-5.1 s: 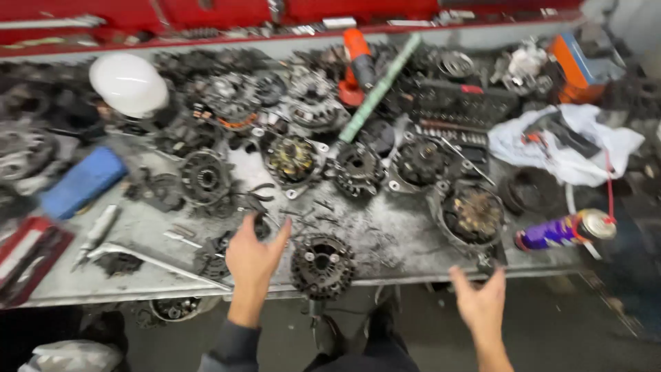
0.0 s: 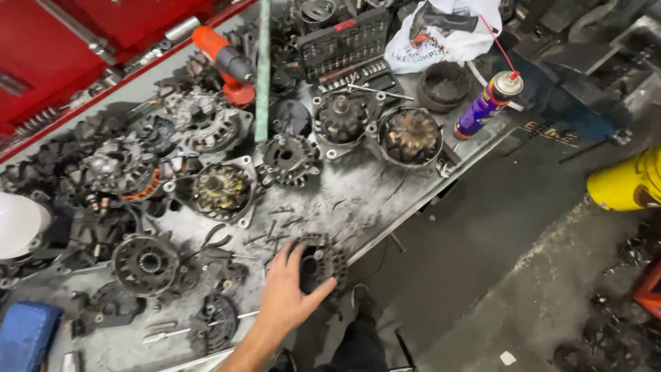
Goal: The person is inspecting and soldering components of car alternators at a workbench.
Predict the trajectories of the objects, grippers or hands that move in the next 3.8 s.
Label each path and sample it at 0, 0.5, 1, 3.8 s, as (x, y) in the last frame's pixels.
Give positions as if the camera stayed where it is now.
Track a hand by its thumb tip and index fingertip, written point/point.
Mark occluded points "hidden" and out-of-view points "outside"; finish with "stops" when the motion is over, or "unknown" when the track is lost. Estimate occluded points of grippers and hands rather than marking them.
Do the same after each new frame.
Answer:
round slotted alternator rear housing with stator: (316, 266) (315, 252) (310, 259) (305, 228)
black soldering gun with red label: hidden hidden (362, 272) (435, 267)
left hand: (332, 282)/(305, 244) (344, 273)/(309, 233) (329, 295)/(285, 250) (226, 330)/(216, 302)

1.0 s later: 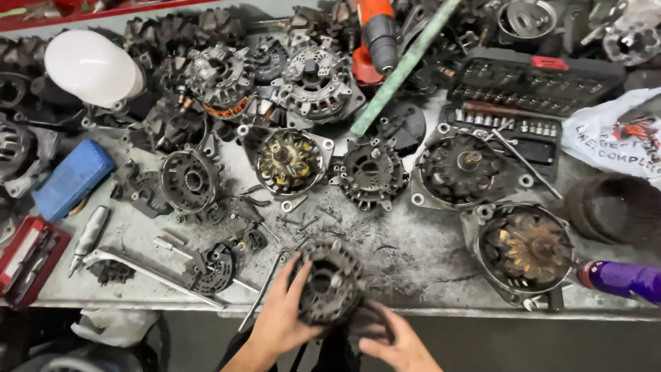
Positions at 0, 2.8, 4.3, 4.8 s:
round slotted alternator rear housing with stator: (327, 282) (337, 248) stops
black soldering gun with red label: (370, 324) outside (270, 262) (332, 301)
left hand: (324, 326)/(309, 262) (212, 310)/(217, 280) (300, 276)/(304, 283) (365, 326)/(367, 305)
right hand: (366, 347)/(366, 306) outside unknown

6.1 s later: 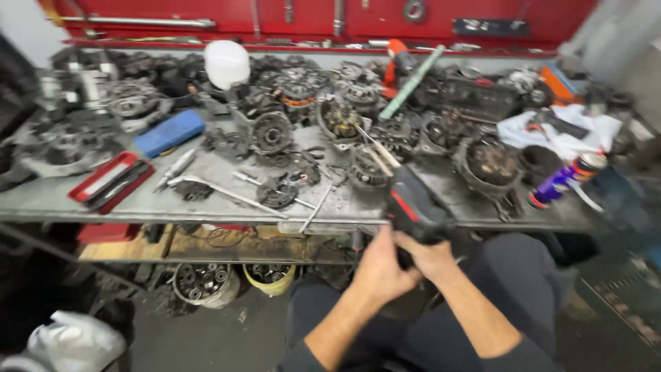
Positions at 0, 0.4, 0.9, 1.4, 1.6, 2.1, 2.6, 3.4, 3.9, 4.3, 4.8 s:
round slotted alternator rear housing with stator: (370, 167) (370, 167) (370, 167) (370, 167) (370, 167) (370, 167) (376, 168) (377, 174) (395, 191) stops
black soldering gun with red label: (416, 205) (506, 203) (503, 186) (480, 196) (475, 193) (474, 196) (491, 197) (510, 194) (500, 192) (508, 211) (517, 233)
black-handled screwdriver: hidden (395, 244) (358, 234) (311, 165) (318, 166) (337, 169) (355, 172) (346, 161) (359, 193) (367, 194) (373, 217)
left hand: (426, 264)/(404, 227) (415, 262)/(410, 234) (372, 240)/(367, 233) (315, 169)/(311, 165) (308, 159)/(309, 158) (306, 150)/(306, 147) (370, 178)/(353, 179) (355, 164)/(349, 170) (367, 194)/(363, 199) (388, 201)/(372, 197) (394, 220)/(388, 228)
right hand: (391, 237)/(404, 223) (496, 223)/(466, 211) (499, 207)/(471, 199) (461, 224)/(450, 198) (457, 223)/(449, 192) (457, 225)/(452, 192) (480, 222)/(466, 194) (513, 215)/(485, 190) (502, 215)/(475, 191) unknown

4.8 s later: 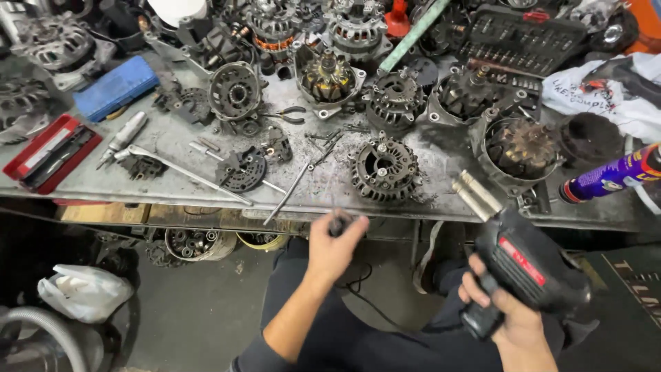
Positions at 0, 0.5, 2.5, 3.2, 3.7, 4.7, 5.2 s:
black soldering gun with red label: (527, 263) (567, 100) hidden (430, 199) (429, 191) (438, 183) (433, 191)
black-handled screwdriver: (338, 221) (477, 365) (316, 175) (344, 181) stops
green wire brush: (414, 35) (414, 35) (414, 35) (414, 35) (431, 10) (429, 6) (424, 52)
left hand: (366, 224)/(358, 234) outside (330, 179)/(318, 174) (322, 184)/(309, 176) (391, 90)/(378, 80) (400, 54)/(388, 40) (370, 125)/(365, 107)
right hand: (496, 295)/(484, 244) (519, 112)/(524, 99) unknown

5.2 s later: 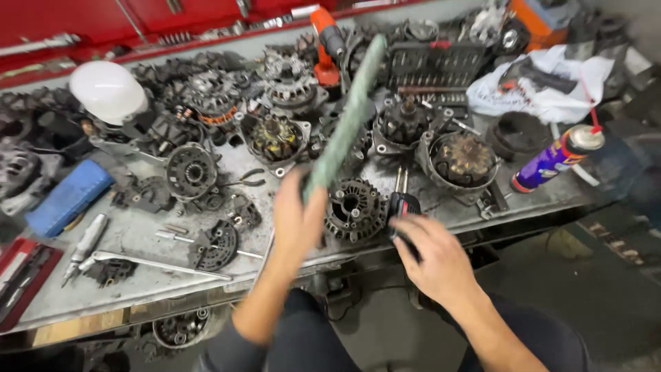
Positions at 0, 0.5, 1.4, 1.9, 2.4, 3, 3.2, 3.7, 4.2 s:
green wire brush: (346, 122) (381, 307) (391, 217) (374, 241) (381, 225) (388, 288) (400, 246) (376, 264) (371, 226)
left hand: (322, 184)/(314, 166) (310, 285)/(316, 246) (373, 234)/(336, 181) (363, 234)/(336, 181) (363, 238)/(337, 173) (363, 237)/(335, 174) (363, 235)/(335, 173) (360, 240)/(341, 180) (342, 247)/(339, 182)
right hand: (397, 239)/(395, 223) (439, 299)/(432, 272) (390, 245)/(402, 211) (383, 285)/(393, 248) (386, 255)/(399, 220) (401, 326)/(411, 285) (400, 273)/(417, 238) (385, 310)/(398, 270) (374, 257)/(387, 224)

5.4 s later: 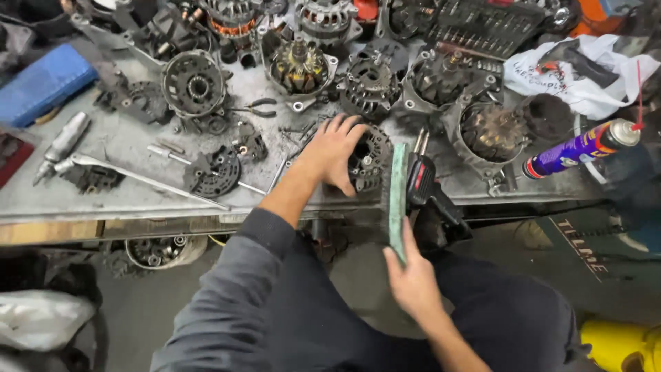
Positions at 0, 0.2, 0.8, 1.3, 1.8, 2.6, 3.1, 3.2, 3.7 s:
green wire brush: (398, 212) (438, 204) (406, 202) (402, 175) (448, 212) (405, 210) (400, 171) (398, 179) (441, 160)
left hand: (351, 200)/(362, 130) (365, 202)/(360, 133) (371, 189)/(368, 123) (367, 192)/(366, 123) (329, 189)/(378, 132) (359, 198)/(356, 123) (358, 196)/(360, 122) (357, 195)/(362, 121) (357, 203)/(371, 124)
right hand: (385, 254)/(404, 221) (417, 235)/(438, 203) (400, 248)/(413, 211) (396, 204)/(411, 169) (442, 246)/(453, 206) (399, 251)/(413, 215) (390, 201)/(404, 168) (390, 213)/(403, 180) (425, 186)/(442, 151)

